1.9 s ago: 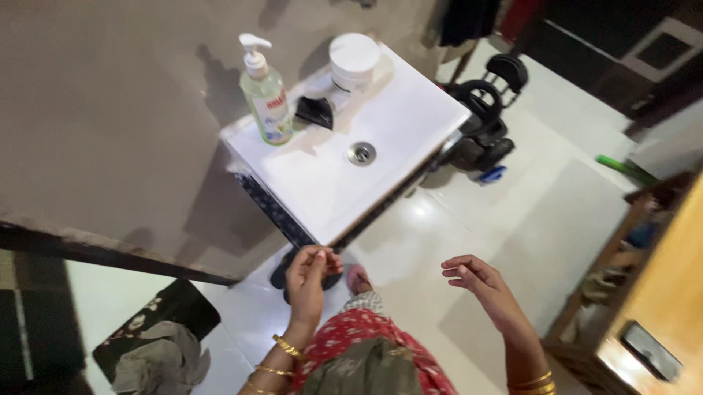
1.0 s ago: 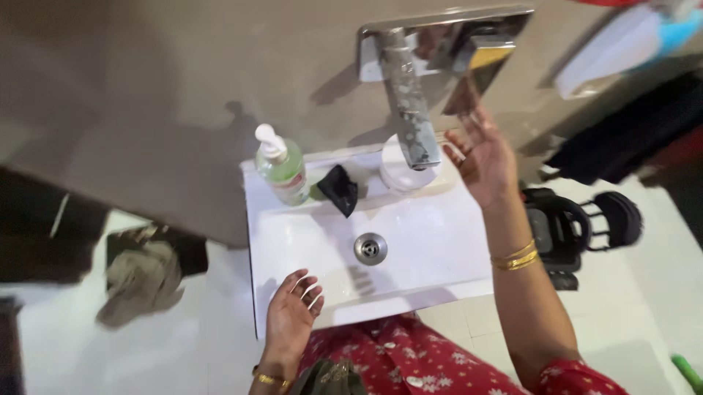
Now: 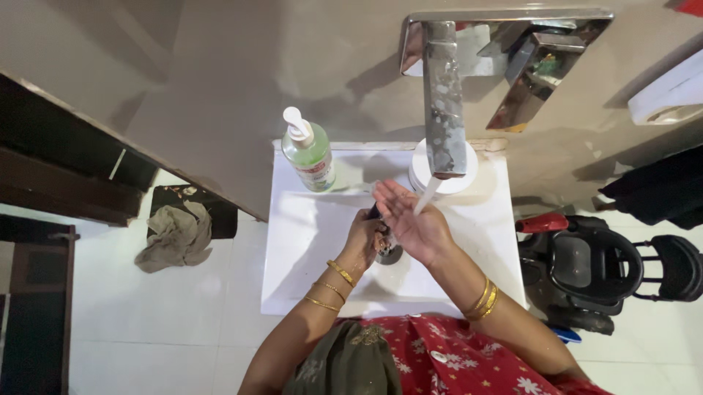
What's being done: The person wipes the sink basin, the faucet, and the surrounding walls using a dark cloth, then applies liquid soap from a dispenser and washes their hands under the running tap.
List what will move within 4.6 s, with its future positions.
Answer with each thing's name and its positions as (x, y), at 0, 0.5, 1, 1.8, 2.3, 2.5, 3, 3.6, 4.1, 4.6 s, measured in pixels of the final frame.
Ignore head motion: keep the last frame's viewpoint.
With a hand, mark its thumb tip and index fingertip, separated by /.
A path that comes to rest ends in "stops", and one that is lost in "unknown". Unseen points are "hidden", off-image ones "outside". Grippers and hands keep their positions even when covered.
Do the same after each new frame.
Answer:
small dark cloth: (377, 219) (390, 235) (403, 249) (397, 193) (393, 157) stops
white plastic jar: (439, 171) (439, 171) (439, 171) (439, 171) (439, 171) (436, 169) (401, 225) (369, 257) (363, 255) (323, 249)
round white jar lid: (444, 165) (444, 165) (444, 165) (444, 165) (444, 165) (444, 163) (429, 221) (395, 233) (382, 213) (347, 212)
left hand: (383, 220)/(383, 211) (401, 227)/(405, 222) (409, 222)/(411, 233) (406, 210)/(412, 226) (409, 166)/(394, 134) (400, 188)/(387, 165) (397, 258)/(378, 199) (321, 250)/(365, 239) (341, 269)/(357, 248) (276, 263)/(313, 236)
right hand: (403, 196)/(388, 185) (398, 227)/(392, 229) (425, 228)/(425, 225) (409, 232)/(409, 229) (464, 152)/(471, 121) (417, 195)/(448, 142) (415, 232)/(430, 187) (414, 224)/(408, 215) (374, 275)/(373, 266) (449, 163)/(458, 155)

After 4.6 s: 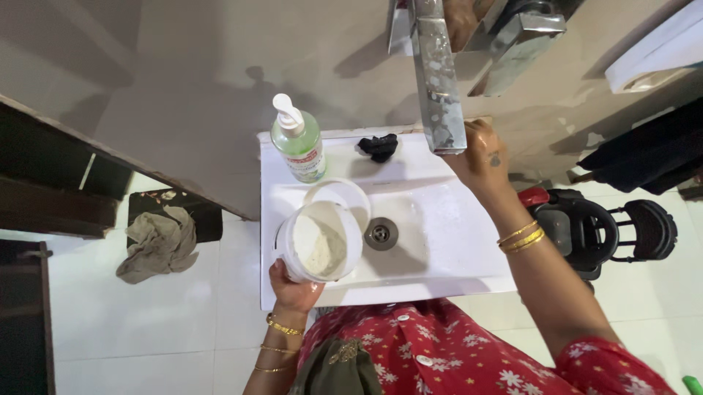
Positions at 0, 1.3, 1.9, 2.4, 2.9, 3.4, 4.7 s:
white plastic jar: (319, 241) outside outside outside outside (3, 39) outside
round white jar lid: (339, 202) outside outside outside outside outside outside
left hand: (273, 260)/(307, 229) outside/(163, 388) outside/(40, 360) outside outside outside/(17, 61) outside
right hand: (438, 144)/(447, 136) outside outside outside outside (150, 70)/(160, 79) (239, 29)/(240, 39)

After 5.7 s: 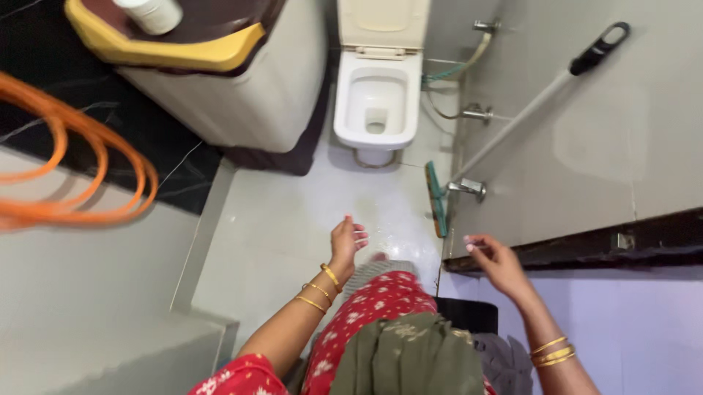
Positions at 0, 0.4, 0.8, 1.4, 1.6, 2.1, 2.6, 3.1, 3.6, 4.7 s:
small dark cloth: hidden hidden hidden outside outside outside outside outside outside (663, 1)
left hand: (346, 217)/(357, 226) (387, 248)/(394, 252) (455, 250)/(461, 254) (535, 313)/(543, 311) (577, 295)/(584, 297) outside/(702, 204) outside outside outside outside
right hand: (470, 248)/(467, 242) (500, 232)/(496, 223) (507, 265)/(499, 244) outside outside outside outside outside outside outside

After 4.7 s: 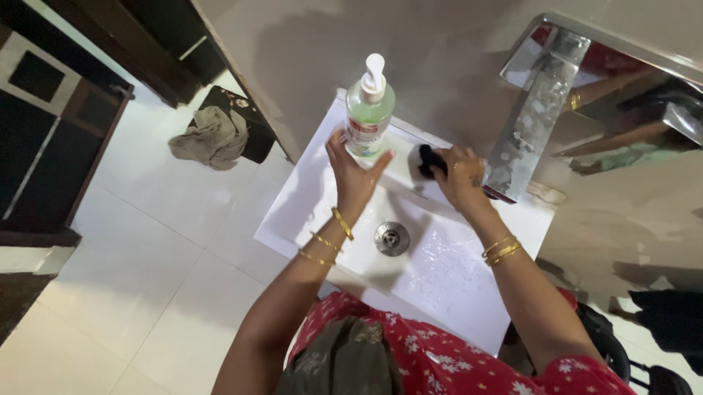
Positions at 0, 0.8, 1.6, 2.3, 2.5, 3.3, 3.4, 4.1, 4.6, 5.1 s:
small dark cloth: (432, 161) (370, 152) (331, 204) (336, 209) (337, 210) (372, 149) (418, 171) (411, 145) (401, 160) (347, 120)
green liquid soap pump bottle: (369, 115) (266, 211) (261, 221) (269, 222) (242, 219) (266, 241) (267, 243) (296, 245) (287, 228) (262, 226)
left hand: (394, 155)/(350, 131) (301, 225)/(272, 200) (278, 237)/(248, 208) (284, 232)/(257, 208) (257, 235)/(235, 207) (285, 250)/(249, 224) (286, 257)/(247, 229) (311, 260)/(273, 230) (287, 239)/(269, 204) (256, 242)/(241, 204)
right hand: (433, 170)/(437, 153) (366, 168)/(373, 135) (331, 220)/(319, 189) (291, 233)/(278, 205) (337, 225)/(325, 191) (363, 163)/(369, 135) (411, 185)/(421, 163) (383, 177)/(394, 140) (378, 198)/(382, 160) (319, 156)/(324, 117)

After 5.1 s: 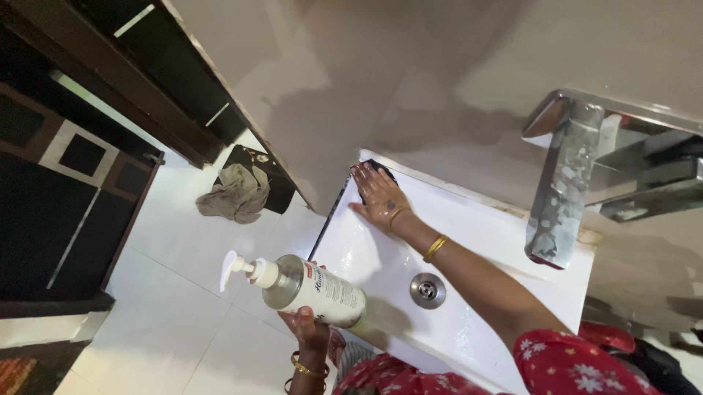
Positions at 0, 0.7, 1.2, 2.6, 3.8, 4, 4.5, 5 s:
small dark cloth: (376, 174) (364, 266) (356, 214) (383, 204) (399, 205) (338, 216) (338, 276) (451, 333)
green liquid soap pump bottle: (311, 291) (314, 289) (312, 291) (315, 289) (392, 164) (389, 174) (411, 195) (418, 165)
left hand: (306, 307)/(285, 267) (308, 320)/(290, 261) (300, 316)/(286, 268) (313, 309)/(287, 268) (405, 186)/(368, 149) (350, 223)/(323, 197) (432, 211)/(399, 186) (443, 153)/(409, 146)
right hand: (351, 212)/(353, 173) (368, 296)/(343, 289) (364, 231)/(347, 214) (383, 214)/(381, 212) (394, 231)/(380, 214) (344, 253)/(330, 235) (356, 317)/(332, 292) (467, 345)/(437, 341)

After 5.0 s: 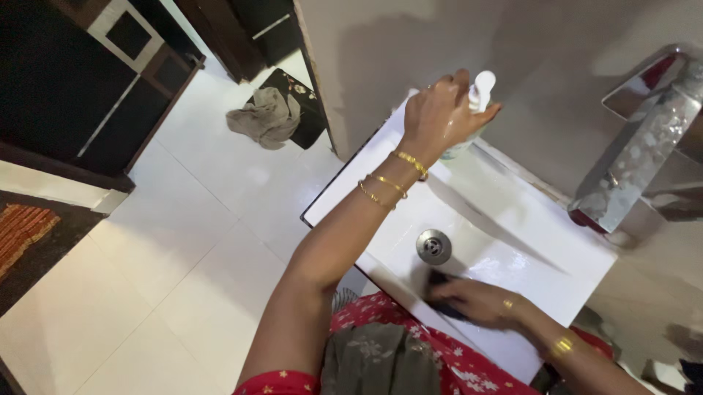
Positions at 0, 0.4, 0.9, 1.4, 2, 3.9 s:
small dark cloth: (442, 293) (377, 170) (462, 258) (438, 253) (366, 189) (570, 255)
green liquid soap pump bottle: (464, 121) (468, 128) (475, 124) (456, 145) stops
left hand: (497, 108)/(463, 93) (494, 109)/(470, 97) (503, 145)/(453, 76) (350, 202)/(340, 196) (324, 201)/(323, 198) (428, 203)/(424, 150)
right hand: (454, 307)/(426, 296) (385, 206)/(374, 188) (458, 294)/(453, 260) (449, 263)/(431, 250) (371, 221)/(359, 193) (561, 264)/(588, 256)

